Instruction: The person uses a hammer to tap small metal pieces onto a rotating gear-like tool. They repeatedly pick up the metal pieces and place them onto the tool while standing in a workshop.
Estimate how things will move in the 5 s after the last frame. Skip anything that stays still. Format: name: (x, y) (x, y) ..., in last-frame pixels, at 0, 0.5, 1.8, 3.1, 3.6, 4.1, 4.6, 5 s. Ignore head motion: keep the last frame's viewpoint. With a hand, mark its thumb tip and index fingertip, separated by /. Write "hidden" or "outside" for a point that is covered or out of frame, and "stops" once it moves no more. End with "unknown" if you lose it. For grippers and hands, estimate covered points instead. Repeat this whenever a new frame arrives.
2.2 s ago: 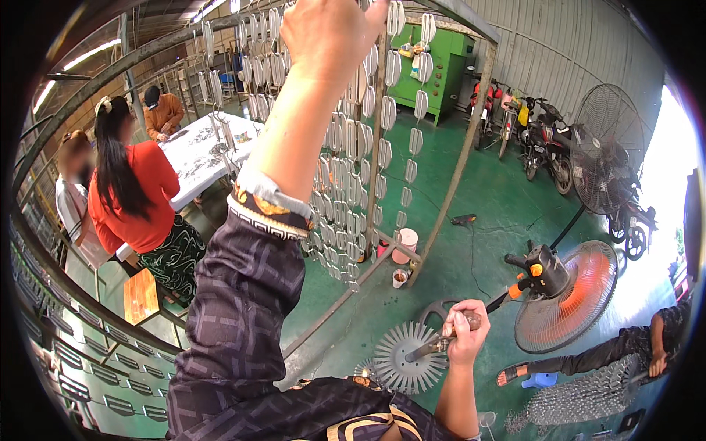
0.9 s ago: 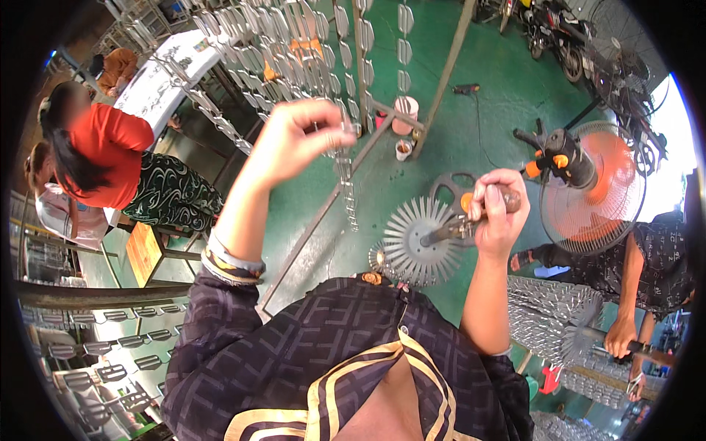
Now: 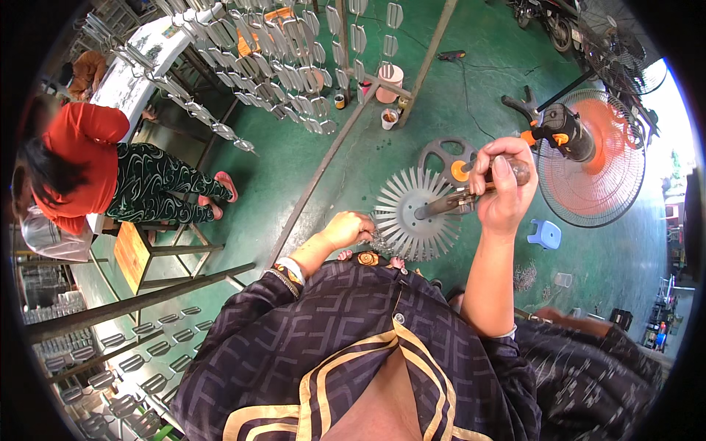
spoked metal disc rack with long handle: (436, 207) (430, 210) (436, 221) (429, 219) (435, 223) (438, 229) (445, 227) (446, 221)
string of oval metal buckles: hidden hidden (103, 68) (377, 241) (377, 239) hidden hidden hidden
string of oval metal buckles: hidden hidden hidden (182, 110) (182, 110) (182, 110) (149, 85) (141, 83)
left hand: (371, 240)/(370, 233) (334, 198)/(334, 187) unknown
right hand: (495, 159)/(495, 151) (487, 163)/(487, 158) (488, 160)/(487, 156) (504, 182)/(496, 163) (501, 187)/(495, 168) (494, 183)/(490, 169) (490, 178)/(487, 168) (496, 170)/(491, 161)

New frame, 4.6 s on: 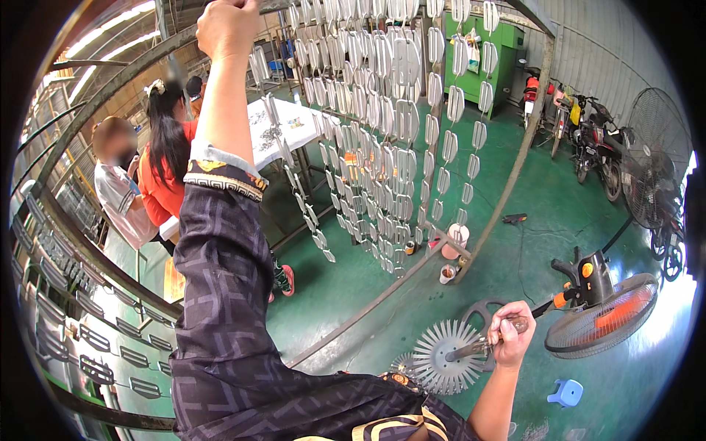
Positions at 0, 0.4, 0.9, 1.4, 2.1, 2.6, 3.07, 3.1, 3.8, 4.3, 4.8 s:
spoked metal disc rack with long handle: (464, 352) (466, 348) (467, 342) (461, 337) (461, 337) (458, 341) (459, 350) (459, 351) (466, 352) (467, 345) (471, 342)
string of oval metal buckles: (293, 176) (290, 172) (345, 271) (401, 362) (407, 383) hidden hidden hidden hidden hidden hidden
string of oval metal buckles: hidden hidden hidden (313, 219) (313, 219) (313, 219) (313, 219) (313, 219) (275, 164) (334, 277) (393, 358)
left hand: outside (258, 4)/(250, 10) (350, 231)/(352, 227) (399, 354)/(403, 349) (407, 375)/(407, 372) (390, 321)/(393, 315) (242, 27)/(220, 33) (243, 20)/(220, 28) (231, 14)/(223, 16) (337, 244)/(336, 238) (396, 353)/(399, 348)

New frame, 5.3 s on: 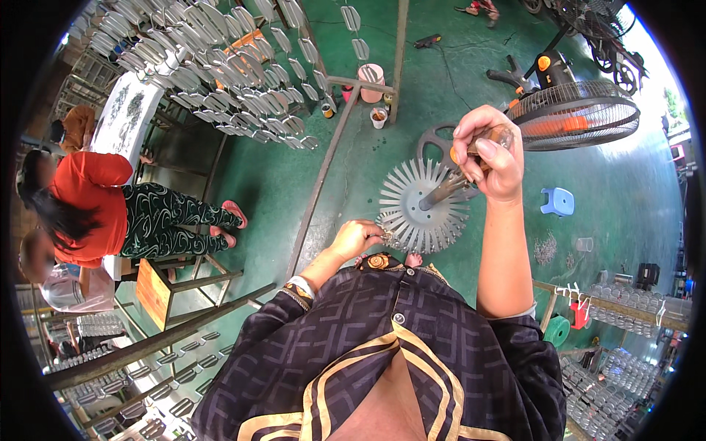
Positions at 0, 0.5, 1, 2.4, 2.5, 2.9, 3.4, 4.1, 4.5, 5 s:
spoked metal disc rack with long handle: (438, 195) (439, 198) (437, 209) (442, 200) (441, 197) (436, 192) (438, 191) (442, 195) (446, 207) (458, 211)
string of oval metal buckles: hidden hidden hidden (326, 186) (344, 204) (379, 229) (387, 230) hidden hidden hidden
right hand: (479, 142)/(461, 132) (473, 146)/(457, 137) (466, 150)/(457, 141) (493, 138)/(478, 129) (498, 135)/(480, 126) (496, 134)/(476, 122) (493, 143)/(471, 131) (486, 152)/(472, 141) (485, 154)/(470, 143) (495, 162)/(480, 150)

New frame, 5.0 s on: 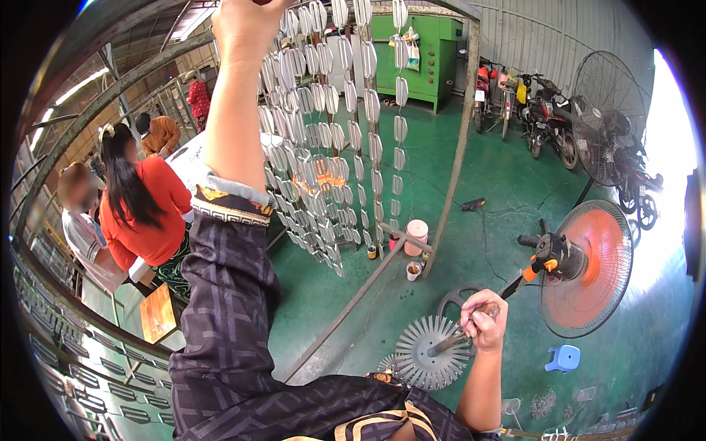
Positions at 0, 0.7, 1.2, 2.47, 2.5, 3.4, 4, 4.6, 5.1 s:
spoked metal disc rack with long handle: (443, 345) (442, 335) (439, 330) (440, 345) (439, 347) (442, 340) (437, 331) stops
string of oval metal buckles: hidden (357, 297) (388, 357) hidden hidden hidden hidden hidden hidden
string of oval metal buckles: hidden hidden hidden hidden hidden (330, 221) (380, 352) (391, 366) (392, 368)
left hand: outside (354, 277)/(352, 272) (382, 359)/(383, 355) (284, 90)/(277, 87) (270, 60)/(262, 58) (309, 113)/(304, 115) (375, 350)/(375, 345) (387, 370)/(385, 365) (385, 369)/(388, 364)
right hand: (476, 314)/(469, 306) (495, 308)/(470, 295) (490, 301)/(470, 293) (474, 316)/(461, 308) (473, 317)/(460, 309) (471, 312)/(463, 305) (481, 305)/(463, 298) (481, 310)/(459, 302) (479, 314)/(459, 307)

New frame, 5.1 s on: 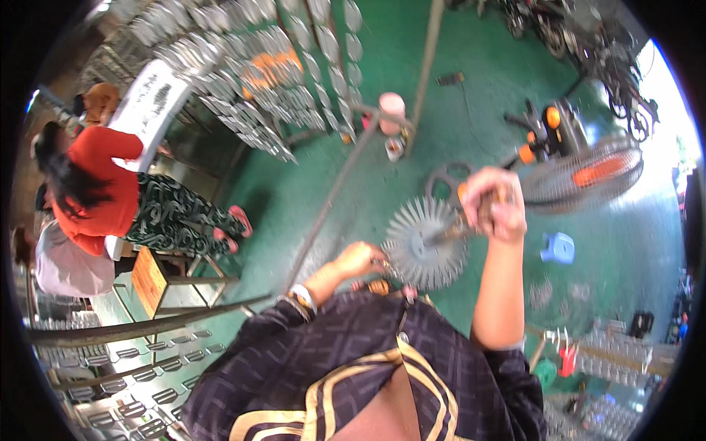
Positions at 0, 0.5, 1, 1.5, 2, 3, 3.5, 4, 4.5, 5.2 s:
spoked metal disc rack with long handle: (441, 236) (441, 255) (456, 261) (452, 252) (437, 245) (433, 245) (435, 247) (438, 255) (440, 252) (433, 241)
string of oval metal buckles: hidden hidden hidden (246, 121) (360, 240) (383, 263) hidden hidden hidden hidden
string of oval metal buckles: hidden hidden hidden hidden hidden hidden hidden hidden (197, 67) (330, 210)
right hand: (498, 211)/(467, 198) (489, 225)/(460, 208) (490, 231)/(464, 216) (485, 211)/(470, 185) (491, 202)/(464, 177) (489, 209)/(458, 182) (476, 210)/(454, 186) (480, 212)/(456, 191) (485, 209)/(472, 182) (488, 188)/(482, 187)

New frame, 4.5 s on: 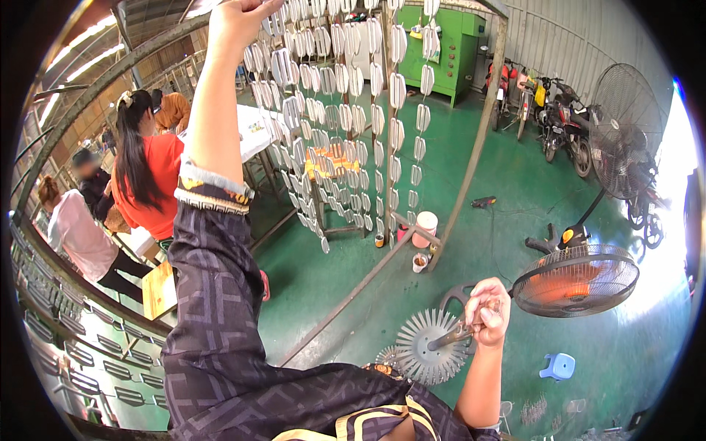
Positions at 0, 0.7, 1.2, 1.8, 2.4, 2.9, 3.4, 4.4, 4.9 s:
spoked metal disc rack with long handle: (443, 341) (440, 330) (436, 326) (438, 329) (440, 336) (443, 342) (444, 342) (438, 327) (441, 326)
string of oval metal buckles: (298, 149) (362, 296) (383, 346) (390, 354) hidden hidden hidden hidden hidden
string of oval metal buckles: hidden hidden hidden hidden hidden hidden (288, 148) (387, 351) (392, 354)
left hand: (276, 6)/(259, 17) (361, 274)/(358, 269) (378, 350)/(379, 342) (385, 358)/(386, 351) (297, 94)/(292, 97) (264, 5)/(250, 4) (261, 10)/(251, 15) (382, 350)/(383, 346) (388, 357)/(388, 352)
right hand: (483, 311)/(477, 291) (487, 295)/(484, 295) (483, 294)/(478, 293) (486, 302)/(479, 300) (485, 307)/(479, 305) (484, 308)/(481, 307) (494, 305)/(486, 305) (496, 298)/(484, 297) (495, 300)/(484, 299)

